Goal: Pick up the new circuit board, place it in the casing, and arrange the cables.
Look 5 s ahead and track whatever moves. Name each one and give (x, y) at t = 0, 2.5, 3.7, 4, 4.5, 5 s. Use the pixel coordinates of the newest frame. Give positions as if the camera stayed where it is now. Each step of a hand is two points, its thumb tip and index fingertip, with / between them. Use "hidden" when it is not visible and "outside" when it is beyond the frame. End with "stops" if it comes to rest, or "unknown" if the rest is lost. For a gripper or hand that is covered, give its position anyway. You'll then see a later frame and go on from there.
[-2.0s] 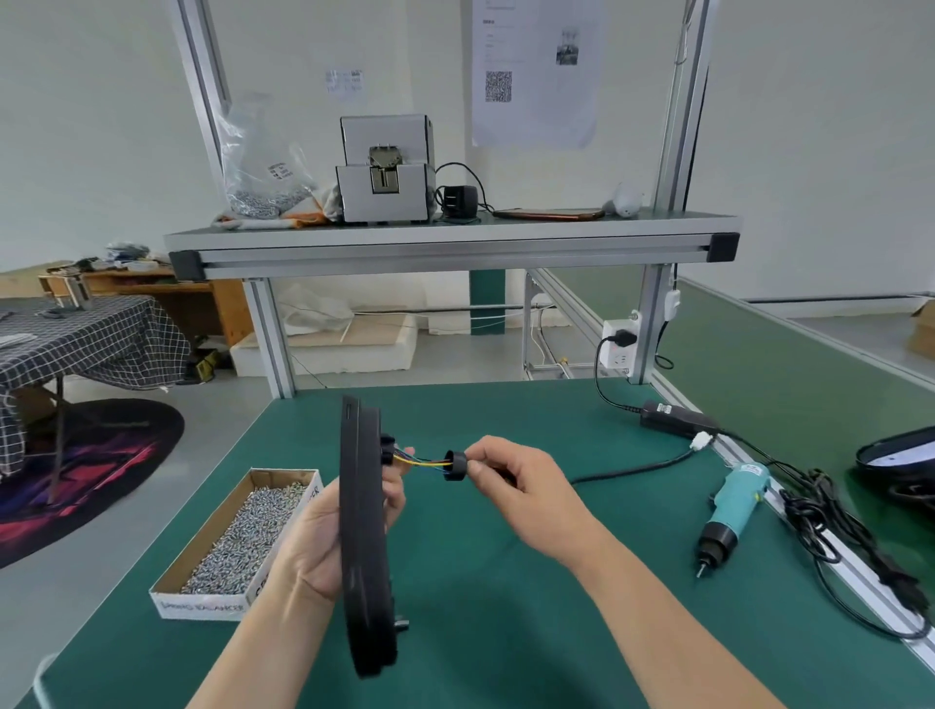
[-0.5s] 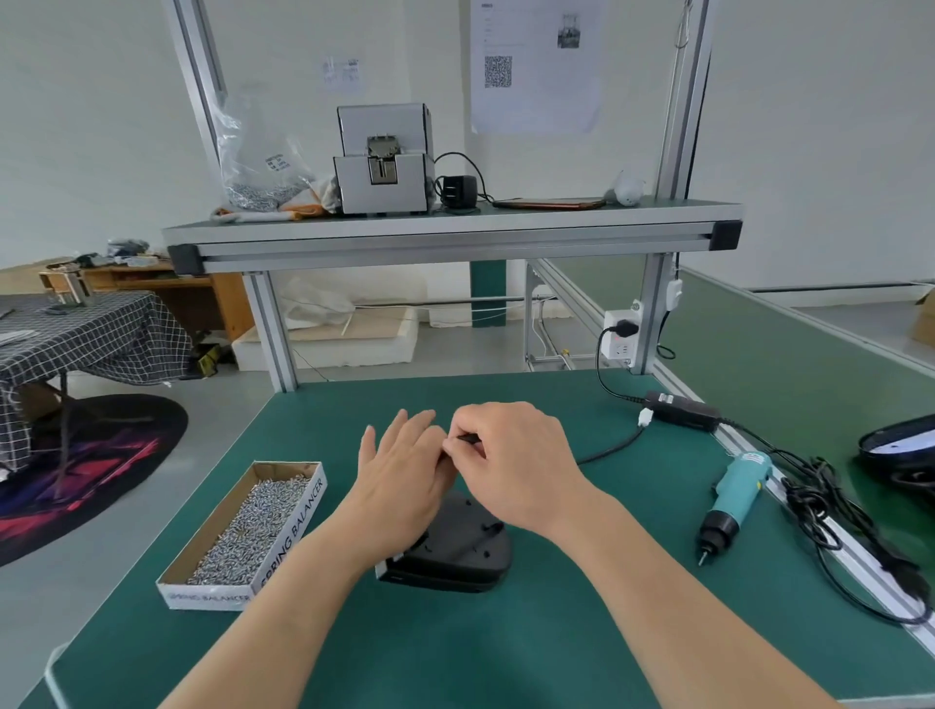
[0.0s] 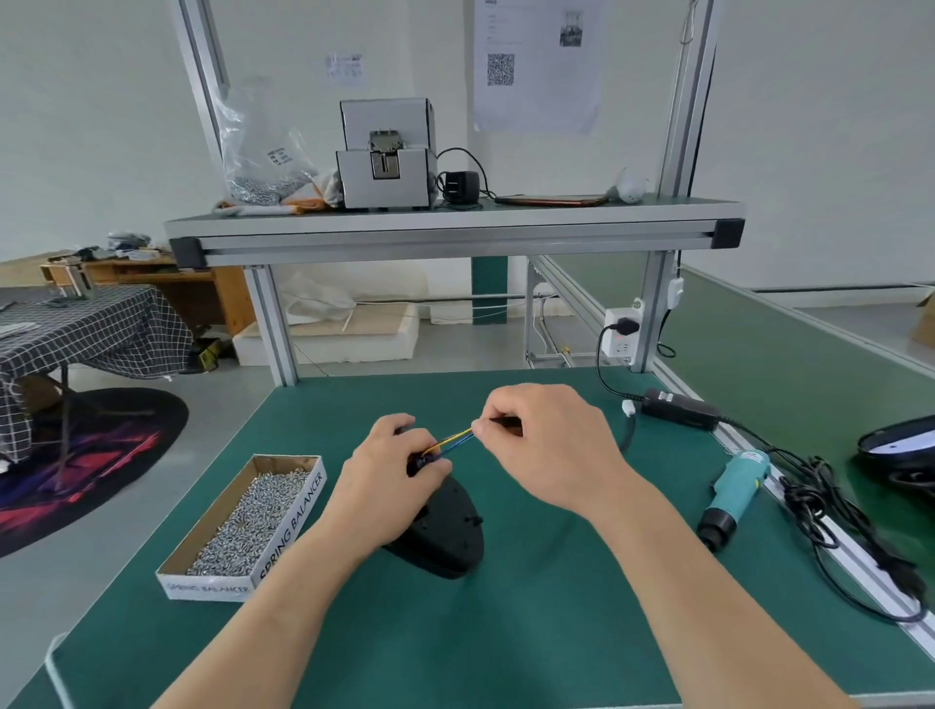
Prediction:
black casing with white circuit board: (435, 526) (432, 508) (472, 499) (483, 500) (498, 519) (498, 513)
black cable with white connector: (625, 443) (624, 491) (649, 459) (647, 457) (684, 503) (684, 516)
left hand: (448, 457)/(440, 466) (448, 460)/(448, 435) (464, 477)/(480, 421) (472, 462)/(468, 409) (471, 469)/(468, 449) (470, 462)/(462, 451)
right hand: (477, 415)/(490, 435) (473, 462)/(460, 450) (479, 471)/(460, 433) (488, 464)/(470, 406) (528, 466)/(522, 433) (517, 473)/(533, 414)

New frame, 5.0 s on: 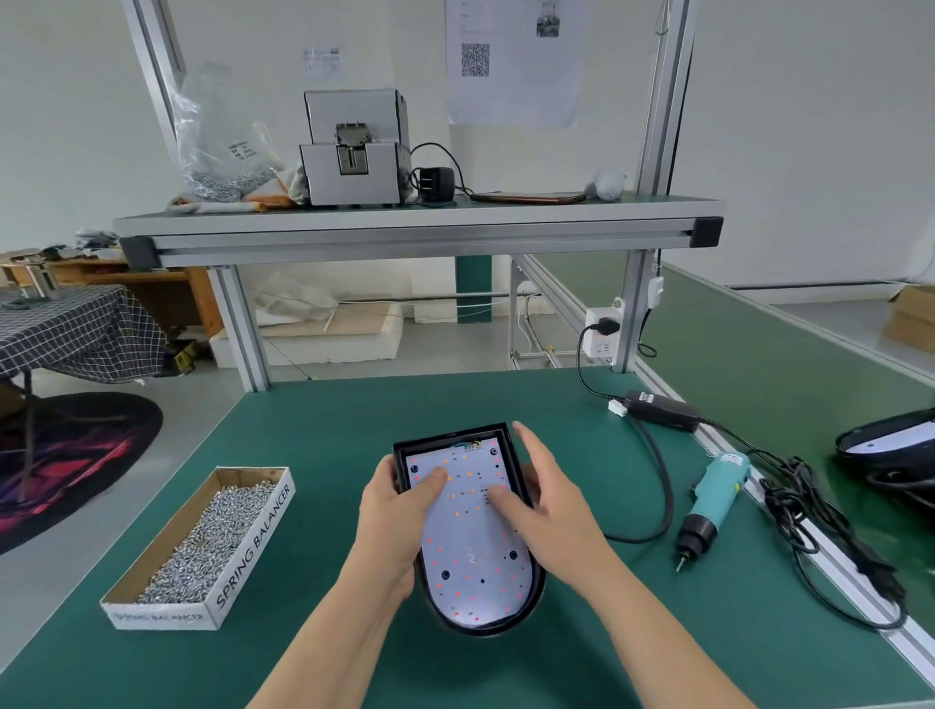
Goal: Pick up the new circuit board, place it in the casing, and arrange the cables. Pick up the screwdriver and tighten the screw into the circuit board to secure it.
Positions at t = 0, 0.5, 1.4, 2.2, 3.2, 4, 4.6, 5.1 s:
black casing with white circuit board: (470, 528) (465, 549) stops
black cable with white connector: (662, 528) (646, 532) (633, 535) stops
left hand: (442, 473)/(434, 461) (446, 503)/(444, 500) (233, 535)/(236, 538) (230, 528)/(224, 538) (207, 491)/(214, 504) (223, 496)/(220, 504) (502, 485)/(504, 502) (486, 502)/(486, 506)
right hand: (491, 484)/(508, 421) (503, 557)/(486, 499) (501, 561)/(482, 539) (501, 560)/(485, 536) (499, 560)/(484, 536) (500, 559)/(485, 535) (500, 559)/(483, 540) (626, 465)/(621, 463)

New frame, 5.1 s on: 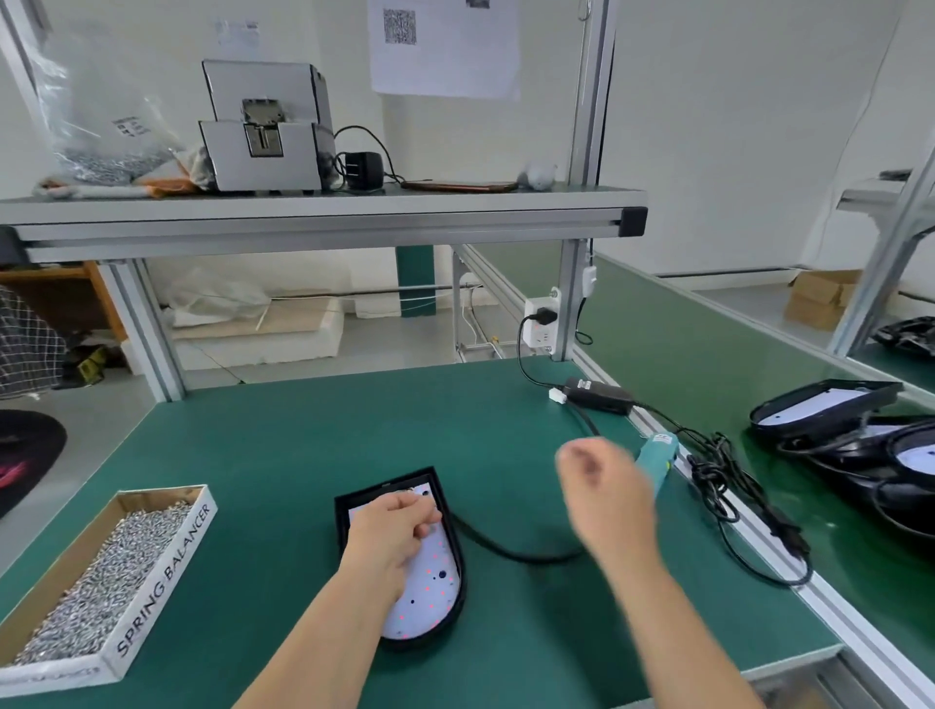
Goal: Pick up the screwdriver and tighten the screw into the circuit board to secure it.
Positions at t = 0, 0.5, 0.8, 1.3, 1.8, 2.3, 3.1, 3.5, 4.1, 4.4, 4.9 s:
teal electric screwdriver: (656, 468) (665, 460) (613, 452) (531, 417) (529, 412) (531, 412) (527, 421) (530, 424) (544, 388) (522, 383) (488, 391)
small silver screw: hidden hidden hidden (431, 500) (431, 498) (431, 499) (425, 500) (430, 500) (438, 480) (456, 494) (447, 507)
left hand: (429, 503)/(429, 508) (429, 511)/(432, 509) (428, 507)/(437, 509) (425, 502)/(434, 503) (426, 500)/(435, 504) (426, 500)/(433, 503) (420, 502)/(427, 500) (424, 504)/(431, 501) (369, 518)/(308, 554) (408, 524)/(379, 536) (402, 529)/(398, 530)
right hand: (565, 454)/(561, 452) (638, 453)/(644, 452) (617, 402)/(576, 407) (515, 386)/(526, 393) (511, 385)/(520, 397) (512, 386)/(520, 400) (510, 394)/(514, 410) (515, 397)/(519, 412) (522, 363)/(532, 378) (492, 367)/(496, 385) (458, 382)/(470, 403)

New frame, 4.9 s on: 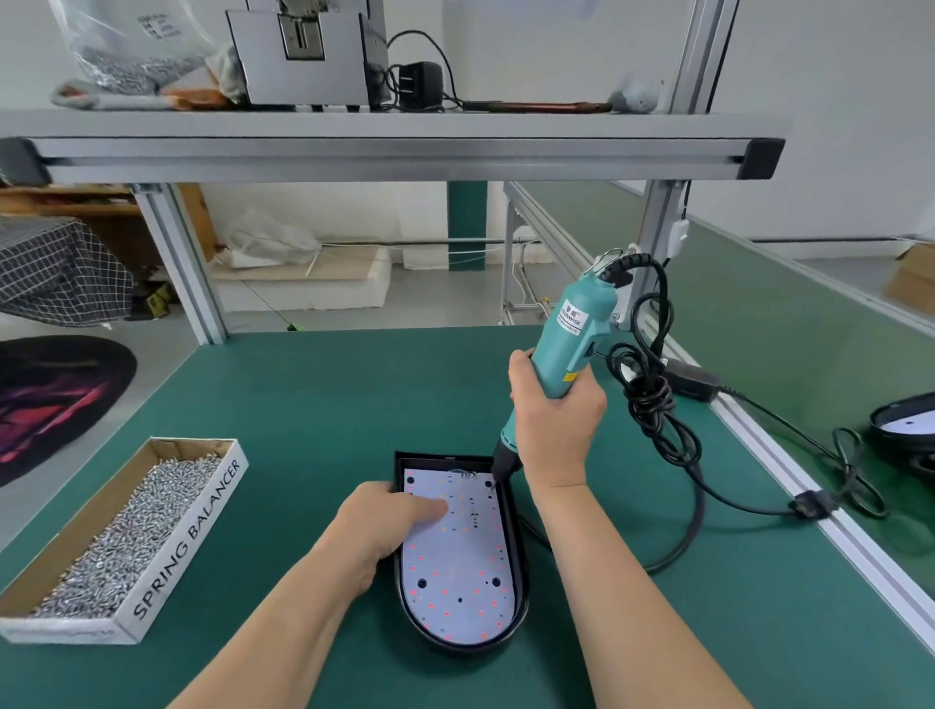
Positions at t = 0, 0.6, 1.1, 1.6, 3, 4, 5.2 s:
teal electric screwdriver: (558, 368) (552, 368) (543, 368) (637, 375) (640, 500) (661, 465) (671, 470)
small silver screw: hidden hidden hidden hidden hidden (477, 543) (488, 558)
left hand: (441, 513)/(436, 512) (442, 510)/(437, 508) (442, 507)/(435, 506) (441, 509)/(436, 509) (408, 521)/(412, 518) (471, 564)/(479, 550) (482, 574)/(482, 566)
right hand: (518, 354)/(530, 379) (514, 357)/(526, 381) (502, 360)/(526, 388) (603, 337)/(608, 363) (640, 450)/(634, 463) (663, 399)/(659, 424) (651, 412)/(655, 439)

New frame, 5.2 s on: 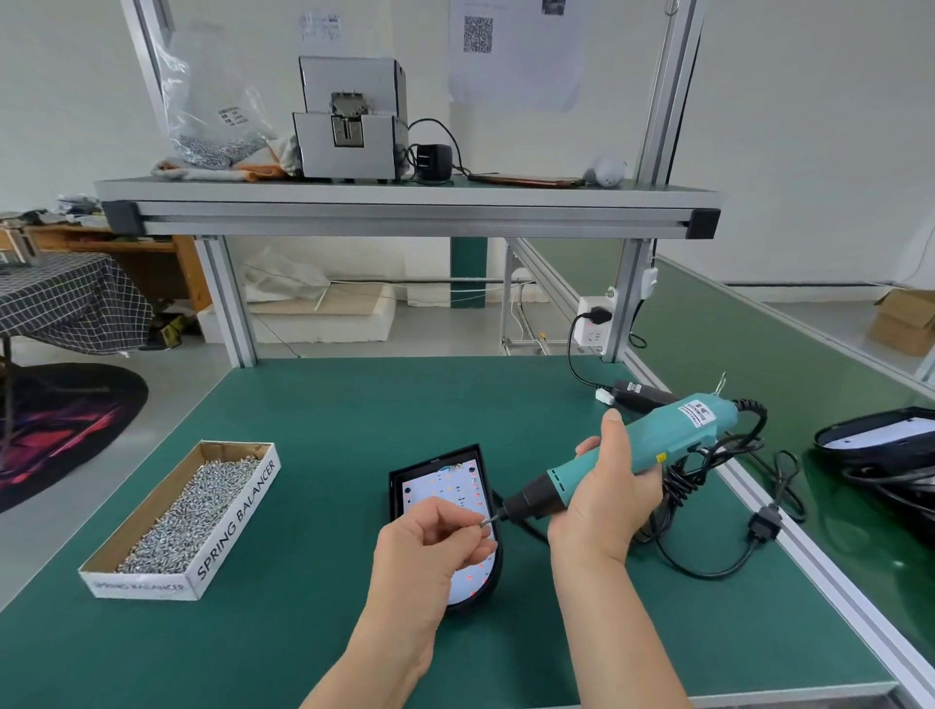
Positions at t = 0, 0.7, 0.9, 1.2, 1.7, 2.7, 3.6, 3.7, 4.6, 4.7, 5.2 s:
teal electric screwdriver: (621, 455) (629, 447) (609, 437) (575, 432) (549, 435) (533, 438) (605, 493) stops
small silver screw: (484, 523) (488, 521) (476, 537) (486, 551) (477, 560) (476, 561) hidden hidden hidden hidden hidden
left hand: (478, 536)/(479, 528) (386, 502)/(376, 517) (434, 515)/(378, 533) (453, 524)/(423, 530) (451, 524)/(430, 523) (452, 527)/(436, 524) (371, 502)/(382, 520) (365, 545)/(376, 519) (373, 558)/(391, 531) (380, 552)/(392, 532) (373, 510)/(374, 519)
right hand: (607, 411)/(609, 432) (615, 405)/(618, 424) (583, 398)/(590, 418) (539, 406)/(545, 421) (516, 418)/(524, 435) (497, 428)/(516, 455) (606, 449)/(589, 467) stops

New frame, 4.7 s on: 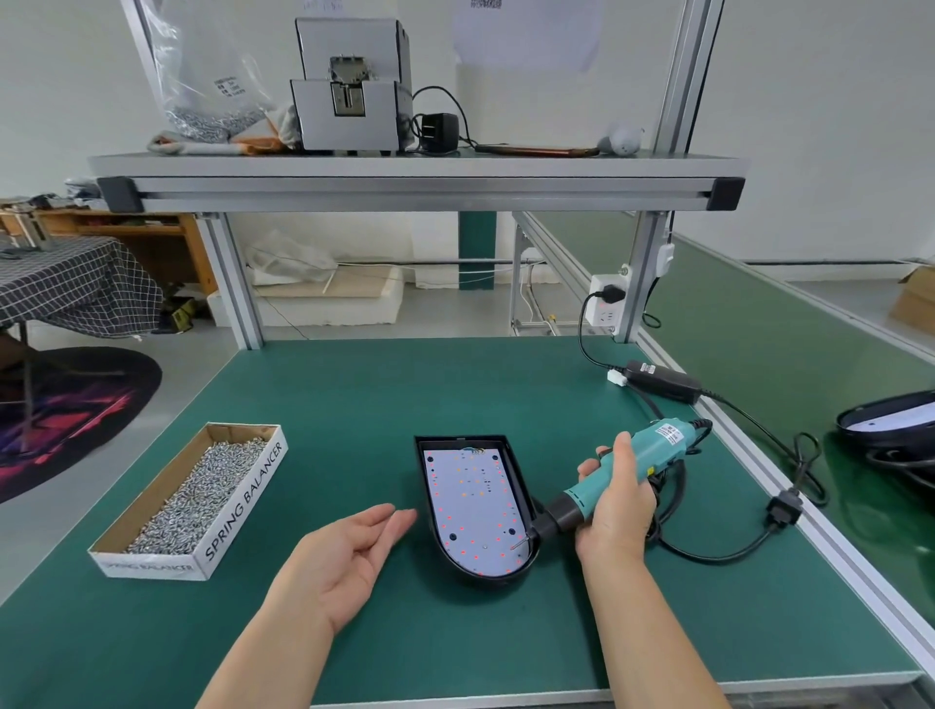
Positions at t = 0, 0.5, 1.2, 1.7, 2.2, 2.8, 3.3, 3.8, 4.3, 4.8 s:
teal electric screwdriver: (618, 475) (618, 475) (619, 440) (617, 427) (618, 427) (618, 404) (528, 355) (503, 357) (491, 356) (484, 357)
small silver screw: hidden hidden (480, 511) (483, 507) (482, 504) (484, 483) (456, 455) (443, 461) stops
left hand: (387, 534)/(400, 514) (380, 492)/(381, 501) (467, 516)/(474, 514) (475, 511)/(483, 516) (470, 514)/(477, 509) (450, 493)/(401, 495) (473, 496)/(467, 495) stops
right hand: (618, 433)/(605, 451) (618, 432)/(605, 450) (623, 393)/(610, 412) (615, 377)/(606, 398) (613, 381)/(605, 399) (613, 360)/(607, 377) (497, 332)/(504, 351) (473, 338)/(482, 356) (459, 339)/(472, 361) (451, 344)/(468, 366)

